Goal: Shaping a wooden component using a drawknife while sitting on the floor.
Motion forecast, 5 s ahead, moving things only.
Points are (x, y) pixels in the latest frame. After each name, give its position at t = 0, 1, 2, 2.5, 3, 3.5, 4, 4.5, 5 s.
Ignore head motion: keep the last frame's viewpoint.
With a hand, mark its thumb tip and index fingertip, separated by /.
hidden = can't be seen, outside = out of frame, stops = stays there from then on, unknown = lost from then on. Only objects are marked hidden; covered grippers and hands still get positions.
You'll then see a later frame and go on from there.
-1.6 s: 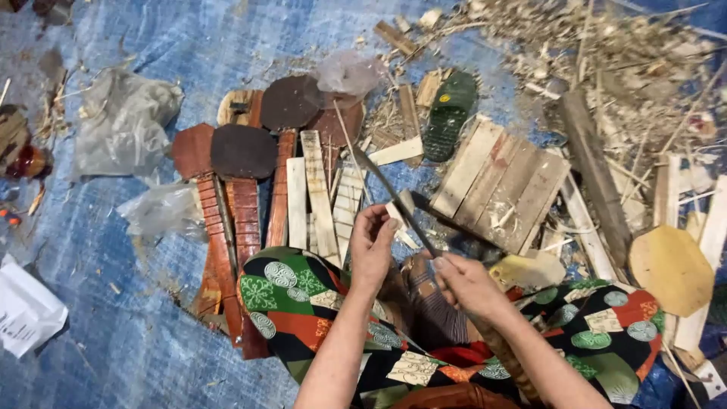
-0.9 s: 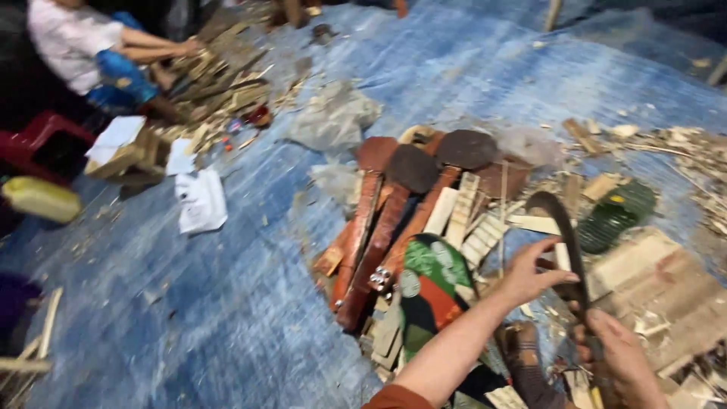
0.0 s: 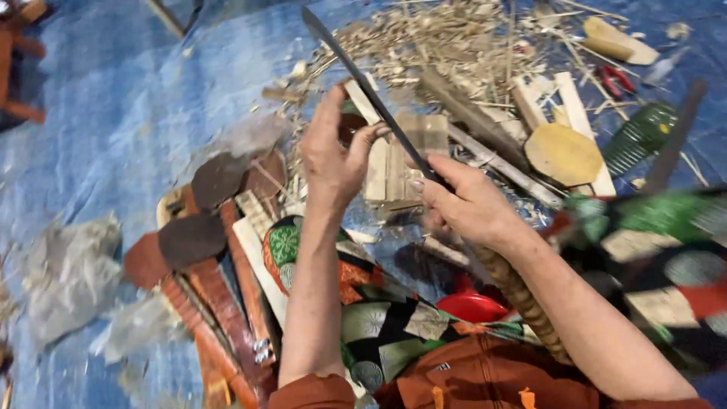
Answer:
curved hooked knife with wooden handle: (420, 162) (404, 136) (438, 132) (443, 137) (435, 149) (441, 151) (444, 143) (439, 155) (438, 149)
pale flat wooden plank with a dark streak: (366, 105) (375, 106) (411, 90) (412, 100) stops
left hand: (384, 123)/(346, 80) (360, 119)/(350, 90) (415, 113)/(384, 83) (409, 124)/(383, 98) (415, 128)/(387, 100) (420, 125)/(392, 97) (418, 120)/(391, 90) (417, 119)/(393, 94) (417, 122)/(388, 97)
right hand: (417, 184)/(415, 186) (409, 149)/(410, 158) (456, 156)/(445, 138) (459, 163)/(445, 142) (450, 173)/(436, 170) (452, 169)/(439, 175) (455, 162)/(444, 170) (451, 176)/(436, 179) (450, 167)/(442, 159)

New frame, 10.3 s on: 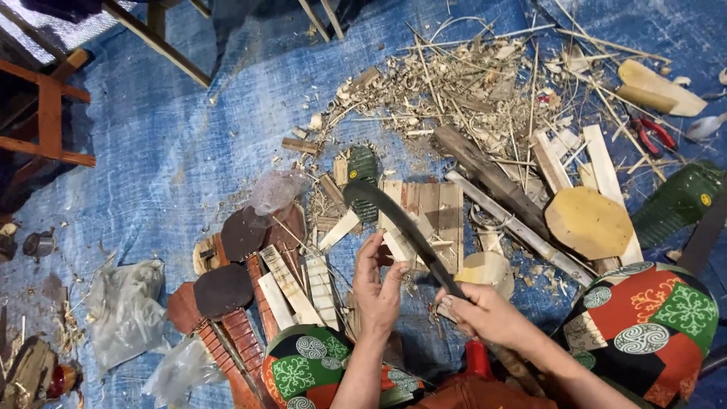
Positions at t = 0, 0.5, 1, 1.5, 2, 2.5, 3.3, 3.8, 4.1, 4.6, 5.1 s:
curved hooked knife with wooden handle: (438, 272) (437, 274) (431, 283) (420, 293) (429, 288) (445, 284) (441, 285) (300, 342) (247, 346) stops
pale flat wooden plank with a dark streak: (404, 241) (406, 238) (404, 237) (404, 239) (404, 243) (408, 243) (360, 248) (336, 273) (350, 249) (362, 220) (346, 241)
left hand: (407, 265)/(382, 236) (406, 265)/(380, 235) (407, 263)/(379, 233) (405, 265)/(382, 235) (410, 263)/(386, 233) (407, 263)/(385, 234) (376, 236)/(367, 224) (270, 246)/(299, 236) (330, 238)/(336, 222) (383, 265)/(386, 249) (332, 249)/(342, 227)
right hand: (449, 302)/(436, 304) (455, 304)/(443, 300) (462, 316)/(451, 307) (457, 313)/(447, 309) (454, 305)/(451, 314) (464, 301)/(461, 298) (471, 303)/(483, 290) (438, 325)/(430, 301) (432, 311)/(430, 298) (426, 317)/(421, 293) (414, 329)/(407, 279)

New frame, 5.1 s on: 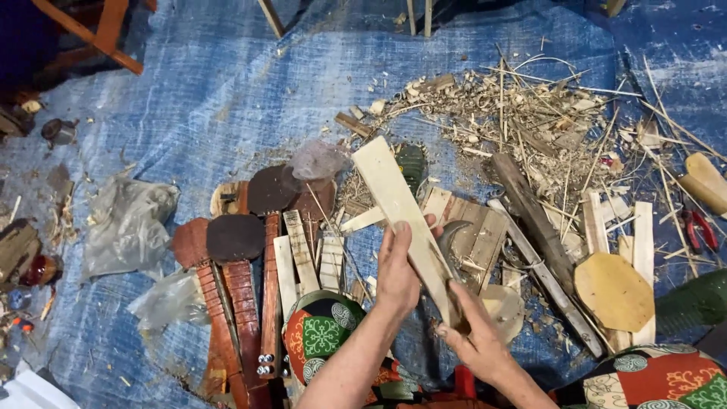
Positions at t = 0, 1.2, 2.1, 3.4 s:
pale flat wooden plank with a dark streak: (409, 227) (429, 223) (424, 240) (410, 236)
left hand: (404, 228)/(414, 212) (420, 250)/(431, 229) (398, 231)/(420, 216) (399, 238)/(401, 222)
right hand: (444, 331)/(451, 283) (447, 245)/(454, 222) (465, 359)/(458, 350) (491, 401)/(486, 359)

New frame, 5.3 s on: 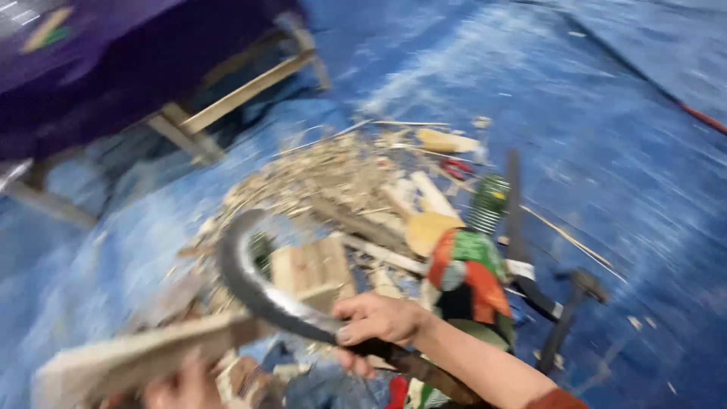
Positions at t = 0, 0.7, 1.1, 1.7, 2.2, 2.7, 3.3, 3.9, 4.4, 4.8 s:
curved hooked knife with wooden handle: (318, 327) (371, 269) (386, 265) (398, 279) (394, 285) (396, 276) (375, 280) (324, 297) (328, 307) (333, 291)
pale flat wooden plank with a dark streak: (159, 350) (378, 244) (382, 245) (282, 274) (295, 270) (289, 272) (298, 269) (302, 278) stops
left hand: (215, 346)/(193, 344) (321, 320)/(328, 314) (289, 320)/(286, 277) (254, 275)/(253, 262) (291, 266)/(289, 258) (281, 267)/(275, 260) (276, 281)/(278, 261) (277, 304)/(272, 296) (283, 301)/(278, 293) (284, 298)/(278, 291)
right hand: (345, 338)/(340, 334) (400, 275)/(390, 266) (418, 269)/(403, 259) (408, 297)/(408, 290) (407, 305)/(406, 295) (408, 302)/(404, 286) (392, 307)/(381, 298) (345, 327)/(346, 331) (348, 330)/(353, 339) (357, 322)/(355, 326)

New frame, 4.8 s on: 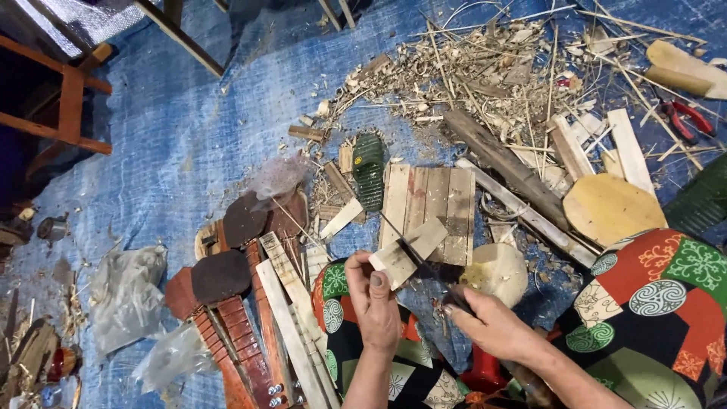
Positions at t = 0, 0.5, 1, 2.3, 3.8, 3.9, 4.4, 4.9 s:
curved hooked knife with wooden handle: (437, 282) (478, 264) (438, 294) (412, 303) (394, 324) stops
pale flat wooden plank with a dark streak: (409, 252) (416, 255) (414, 253) (372, 282) (370, 294) stops
left hand: (378, 275)/(372, 256) (400, 282)/(391, 256) (394, 279)/(383, 256) (379, 302)/(342, 278) (355, 317)/(345, 299) (356, 316)/(345, 299) stops
right hand: (452, 313)/(448, 314) (497, 285)/(467, 283) (453, 332)/(447, 330) (425, 330)/(420, 320) (415, 347)/(415, 343) stops

